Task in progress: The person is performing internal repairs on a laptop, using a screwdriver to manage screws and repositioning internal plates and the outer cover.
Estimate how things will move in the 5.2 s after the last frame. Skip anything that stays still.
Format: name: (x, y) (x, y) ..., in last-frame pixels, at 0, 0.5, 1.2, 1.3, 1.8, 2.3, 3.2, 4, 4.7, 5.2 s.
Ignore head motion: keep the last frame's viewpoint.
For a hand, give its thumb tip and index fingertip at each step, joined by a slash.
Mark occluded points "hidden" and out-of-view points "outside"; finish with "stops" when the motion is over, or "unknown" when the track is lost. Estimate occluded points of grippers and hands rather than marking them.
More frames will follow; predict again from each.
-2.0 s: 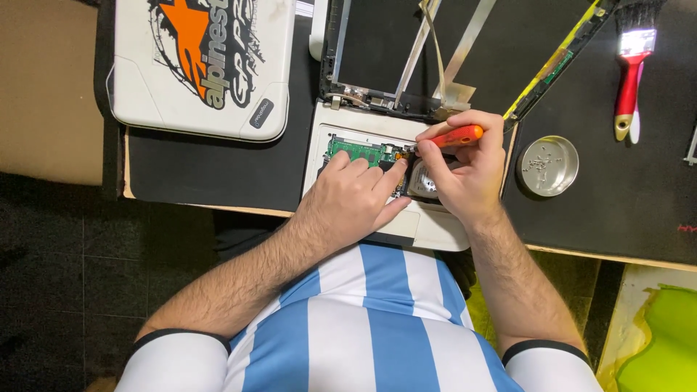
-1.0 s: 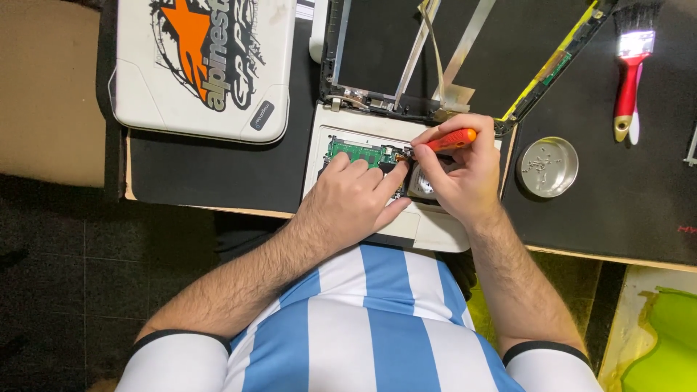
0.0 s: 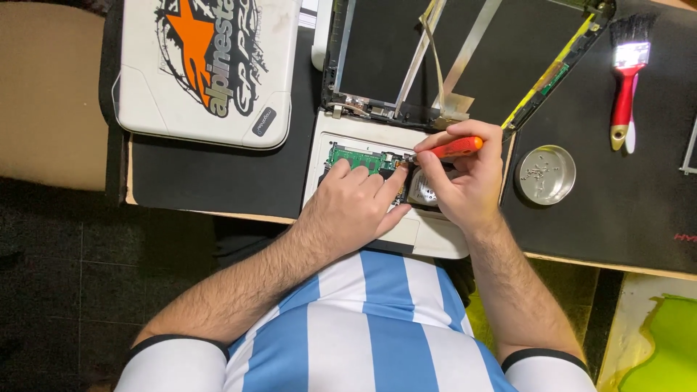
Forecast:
red and orange screwdriver: (451, 149) (447, 148) (454, 144) (460, 143) (530, 207) (508, 217) (616, 229) (613, 183) (536, 203) (494, 200)
left hand: (410, 204)/(404, 172) (409, 204)/(404, 171) (406, 197)/(403, 164) (397, 187)/(394, 163) (299, 165)/(304, 184) (307, 181)/(309, 182) (308, 176)/(309, 155) (332, 179)/(302, 200) (447, 219)/(439, 211) (445, 208)/(442, 205)
right hand: (424, 153)/(454, 129) (422, 151)/(451, 129) (425, 148)/(454, 124) (434, 146)/(465, 121) (505, 216)/(555, 192) (498, 219)/(520, 220) (617, 229)/(628, 224) (596, 177)/(647, 174) (530, 196)/(561, 188) (478, 196)/(524, 182)

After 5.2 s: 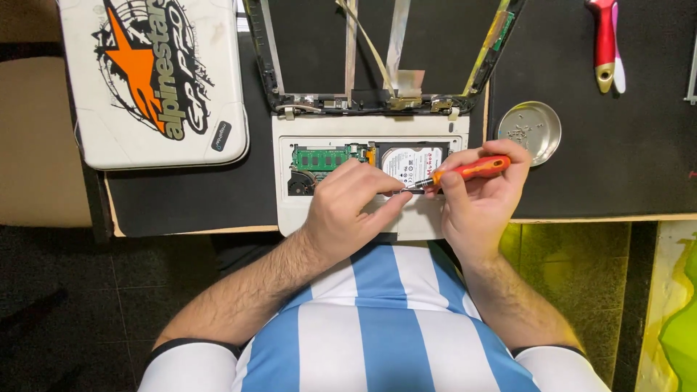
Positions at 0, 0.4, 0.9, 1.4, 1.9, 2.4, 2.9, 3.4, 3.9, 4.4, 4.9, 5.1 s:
red and orange screwdriver: (464, 172) (466, 174) (498, 170) (499, 138) (491, 138) (493, 135) (494, 132) (499, 131) (495, 130) (490, 133) (481, 135) (483, 135)
left hand: (409, 189)/(405, 187) (404, 188)/(407, 188) (414, 195)/(403, 175) (425, 206)/(420, 163) (424, 206)/(418, 160) (424, 206)/(418, 162) (424, 207)/(416, 164) stops
right hand: (445, 171)/(493, 147) (445, 175)/(511, 136) (475, 169)/(552, 152) (479, 141)/(545, 125) (473, 139)/(530, 121) (475, 139)/(533, 120) (472, 138)/(530, 115) (478, 134)/(542, 110) (473, 134)/(531, 110) (473, 140)/(526, 113) (469, 136)/(503, 122) (473, 133)/(510, 122)

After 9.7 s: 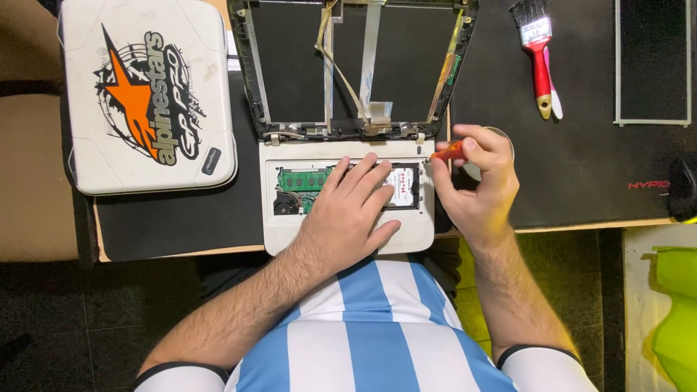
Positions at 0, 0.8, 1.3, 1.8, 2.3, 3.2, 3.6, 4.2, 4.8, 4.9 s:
red and orange screwdriver: (449, 152) (443, 152) (549, 149) (550, 141) (543, 146) (551, 153) (542, 153) (544, 155) (520, 153) (518, 153)
right hand: (439, 152)/(463, 143) (434, 154)/(452, 141) (534, 148)/(606, 142) (533, 141)/(595, 130) (525, 145)/(586, 133) (530, 153)/(593, 140) (520, 152)/(577, 139) (524, 154)/(580, 142) (499, 154)/(554, 141) (497, 155)/(549, 142)

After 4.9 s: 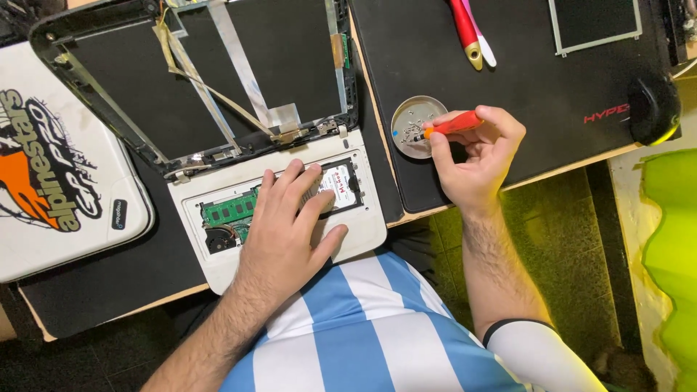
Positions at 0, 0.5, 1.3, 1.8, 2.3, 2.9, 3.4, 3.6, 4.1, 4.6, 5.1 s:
red and orange screwdriver: (452, 125) (450, 125) (475, 109) (382, 149) (338, 174) (333, 185) (335, 191) (357, 183) (437, 158) (366, 201) (310, 226)
left hand: (344, 226)/(330, 195) (342, 225)/(330, 194) (343, 226)/(330, 197) (305, 220)/(294, 209) (293, 225)/(282, 218) (290, 221)/(290, 221) (292, 222)/(285, 212) (219, 230)/(222, 232) (179, 251)/(179, 252) (201, 243)/(192, 271) (208, 232)/(186, 276)
right hand: (432, 131)/(481, 106) (430, 132)/(479, 107) (459, 109)/(521, 84) (364, 154)/(419, 113) (319, 185)/(365, 137) (316, 199)/(362, 153) (324, 205)/(366, 161) (346, 196)/(391, 153) (429, 164)/(479, 131) (358, 206)/(388, 182) (307, 232)/(315, 214)

